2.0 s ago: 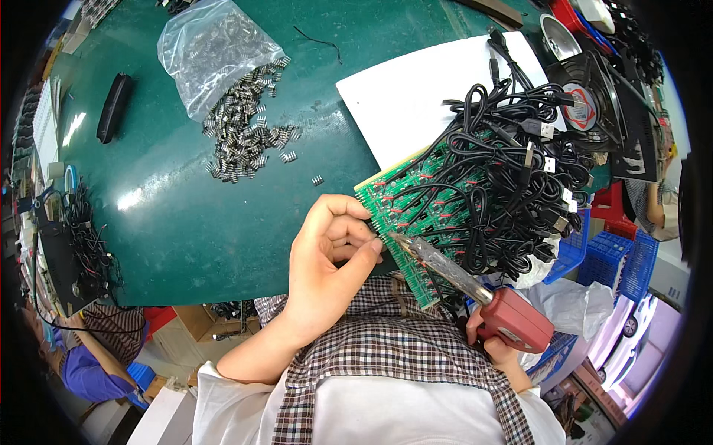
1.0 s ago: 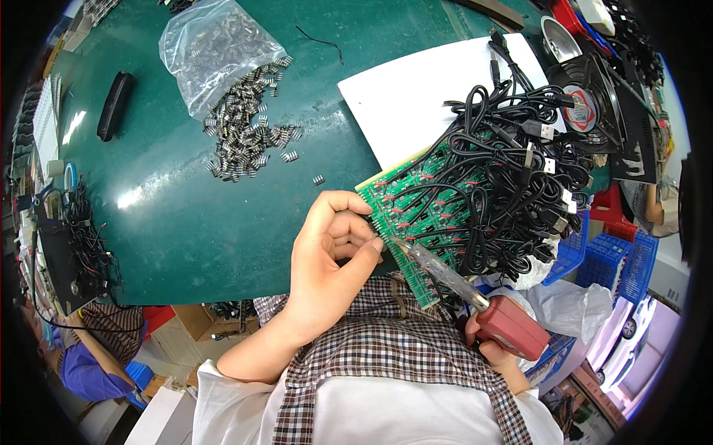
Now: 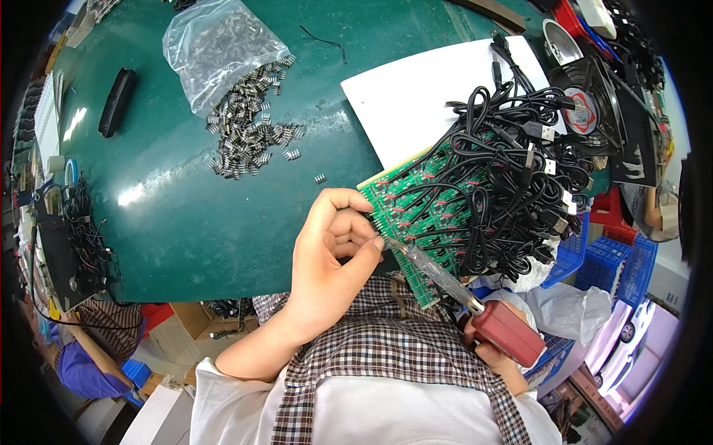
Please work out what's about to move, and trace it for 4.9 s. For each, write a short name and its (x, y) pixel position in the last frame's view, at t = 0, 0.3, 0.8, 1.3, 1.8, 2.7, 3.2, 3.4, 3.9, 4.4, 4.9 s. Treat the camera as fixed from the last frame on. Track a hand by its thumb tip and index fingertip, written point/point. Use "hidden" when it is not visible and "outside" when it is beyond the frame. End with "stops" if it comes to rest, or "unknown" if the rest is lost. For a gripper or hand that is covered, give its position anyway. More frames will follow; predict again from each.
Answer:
red soldering gun: (496, 322) (507, 323) (511, 317) (505, 321) (499, 318) (497, 323) (532, 346) (599, 338) (618, 275) (543, 337) (515, 330)
small pin connector: (320, 178) (320, 178) (321, 177) (388, 255) (389, 252) (389, 250) hidden hidden hidden hidden hidden
small pin connector: hidden hidden hidden hidden hidden hidden hidden hidden (283, 165) (345, 234) (363, 249)
left hand: (377, 242)/(363, 207) (375, 243)/(361, 203) (318, 180)/(311, 168) (381, 256)/(382, 230) (383, 255)/(377, 224) (383, 255)/(373, 220) (352, 226)/(344, 191) (272, 157)/(267, 130) (272, 150)/(267, 147) (338, 241)/(338, 232) (310, 231)/(315, 217)
right hand: (460, 352)/(481, 307) (476, 345)/(484, 314) (485, 353)/(475, 323) (476, 358)/(484, 308) (471, 354)/(482, 305) (467, 356)/(484, 312) (495, 364)/(499, 329) (574, 348)/(575, 316) (595, 282)/(610, 266) (510, 369)/(513, 321) (485, 364)/(486, 327)

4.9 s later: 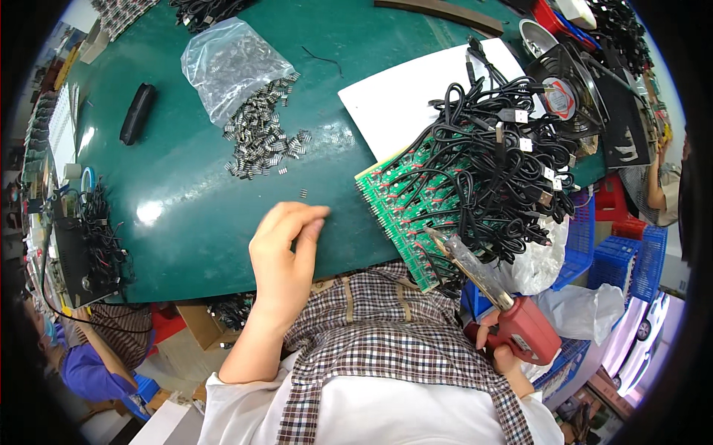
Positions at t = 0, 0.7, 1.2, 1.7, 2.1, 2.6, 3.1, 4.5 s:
red soldering gun: (519, 317) (516, 318) (514, 318) (506, 319) (503, 317) (500, 322) (502, 322) (516, 323)
small pin connector: (362, 239) (387, 257) (391, 250) (390, 248) (391, 246) (391, 246) hidden hidden
left hand: (313, 224)/(318, 211) (380, 259)/(379, 249) (384, 255)/(383, 236) (385, 254)/(379, 225) stops
right hand: (491, 352)/(490, 317) (485, 359)/(483, 323) (489, 355)/(480, 323) (478, 359)/(485, 311) (476, 355)/(487, 305) (470, 356)/(482, 317) (472, 358)/(487, 313) (488, 356)/(482, 327)

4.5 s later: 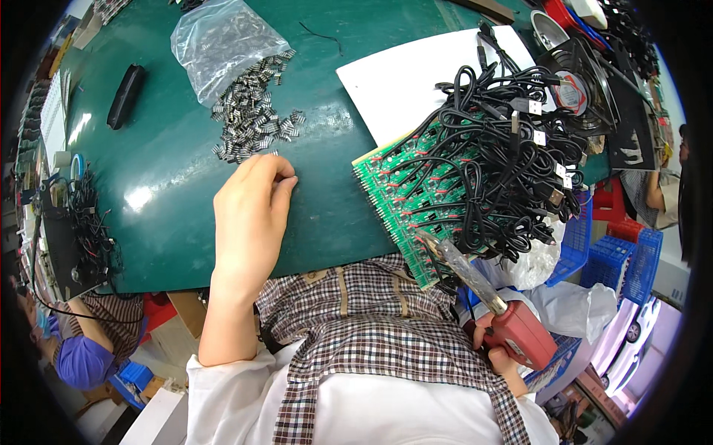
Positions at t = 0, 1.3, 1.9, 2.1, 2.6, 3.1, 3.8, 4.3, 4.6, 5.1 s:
red soldering gun: (515, 323) (497, 325) (497, 327) (510, 331) (502, 327) stops
small pin connector: (295, 177) (397, 249) (397, 249) hidden hidden hidden hidden hidden hidden hidden
small pin connector: (273, 154) (273, 154) (273, 154) (273, 154) (268, 150) (358, 237) (406, 262) (406, 263) (406, 263) hidden
left hand: (290, 188)/(289, 174) (392, 253)/(381, 233) (389, 251)/(377, 234) (373, 241)/(360, 220) (261, 156)/(258, 144) (348, 235)/(349, 223) (397, 263)/(388, 242) (398, 261)/(386, 241) (398, 261)/(385, 240) (275, 144)/(264, 121)
right hand: (485, 356)/(480, 324) (466, 356)/(484, 312) stops

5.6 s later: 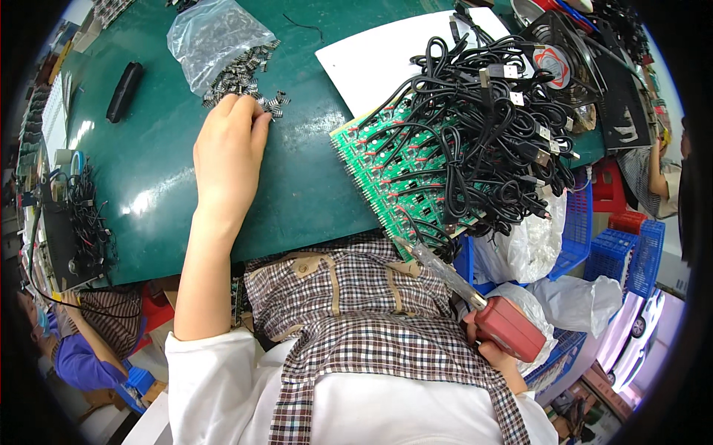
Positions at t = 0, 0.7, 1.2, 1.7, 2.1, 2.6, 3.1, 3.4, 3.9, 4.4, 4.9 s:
red soldering gun: (498, 316) (507, 309) (470, 304) (473, 294) (507, 319) (505, 315) (501, 312) (500, 312) (498, 315) (497, 314) (503, 316)
small pin connector: (267, 113) hidden hidden (324, 238) (381, 259) (387, 250) (390, 245) stops
left hand: (262, 115)/(251, 116) (278, 177)/(280, 169) (258, 196)/(258, 189) (312, 237)/(314, 226) (375, 265)/(373, 229) (383, 253)/(365, 203) (387, 251)/(371, 198) stops
right hand: (469, 352)/(483, 308) (487, 348)/(475, 313) (454, 330)/(461, 296) (457, 328)/(461, 289) (481, 352)/(481, 307) (488, 355)/(480, 309) (467, 351)/(474, 310) (466, 345)/(475, 310) (474, 350)/(479, 306) (467, 349)/(480, 303) (471, 352)/(476, 310)

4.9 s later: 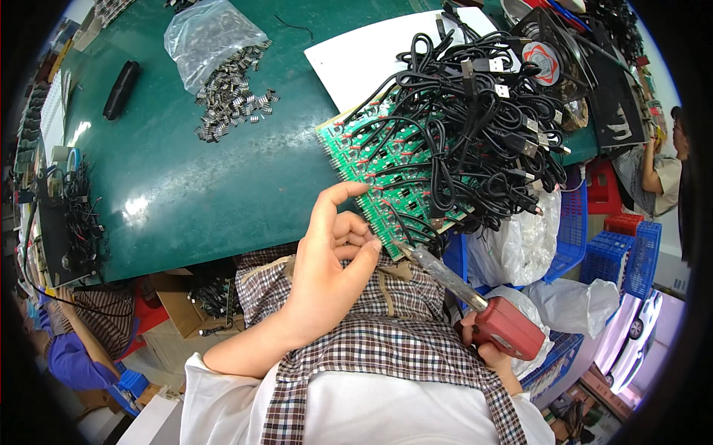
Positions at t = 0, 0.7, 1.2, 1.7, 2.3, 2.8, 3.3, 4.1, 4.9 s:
red soldering gun: (498, 317) (506, 315) (505, 319) (501, 320) (494, 318) (495, 321) (494, 319) (594, 311) (656, 248)
small pin connector: hidden (262, 113) (377, 263) (388, 253) (387, 249) (387, 250) (388, 251) hidden hidden
left hand: (376, 245)/(361, 191) (258, 118)/(253, 115) (368, 264)/(370, 253) (380, 254)/(374, 242) (379, 253)/(371, 242) (381, 250)/(372, 243) (381, 251)/(372, 244) (367, 249)/(357, 241) (355, 199)/(319, 142)
right hand: (465, 354)/(470, 311) (481, 353)/(483, 306) (487, 357)/(479, 316) (483, 358)/(473, 319) (470, 360)/(476, 305) (470, 358)/(480, 309) (465, 352)/(467, 320) (569, 340)/(574, 291) (639, 282)/(641, 225)

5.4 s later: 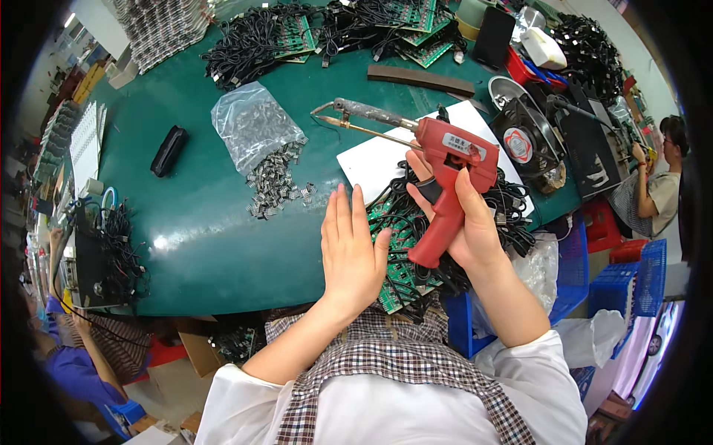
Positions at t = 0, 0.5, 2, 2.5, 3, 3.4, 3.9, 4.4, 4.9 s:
red soldering gun: (446, 150) (451, 143) (444, 128) (441, 120) (466, 119) (548, 180) (535, 177) (517, 171) (490, 144)
left hand: (384, 230)/(353, 190) (387, 229)/(356, 187) (351, 238)/(353, 210) (336, 208)/(330, 202) (344, 222)/(345, 210) unknown
right hand: (464, 167)/(438, 143) (479, 157)/(438, 136) (452, 144)/(423, 132) (445, 130)/(417, 122) (474, 133)/(440, 119) (550, 193)/(521, 172) (542, 194)/(510, 170) (523, 189)/(491, 166) (499, 164)/(460, 139)

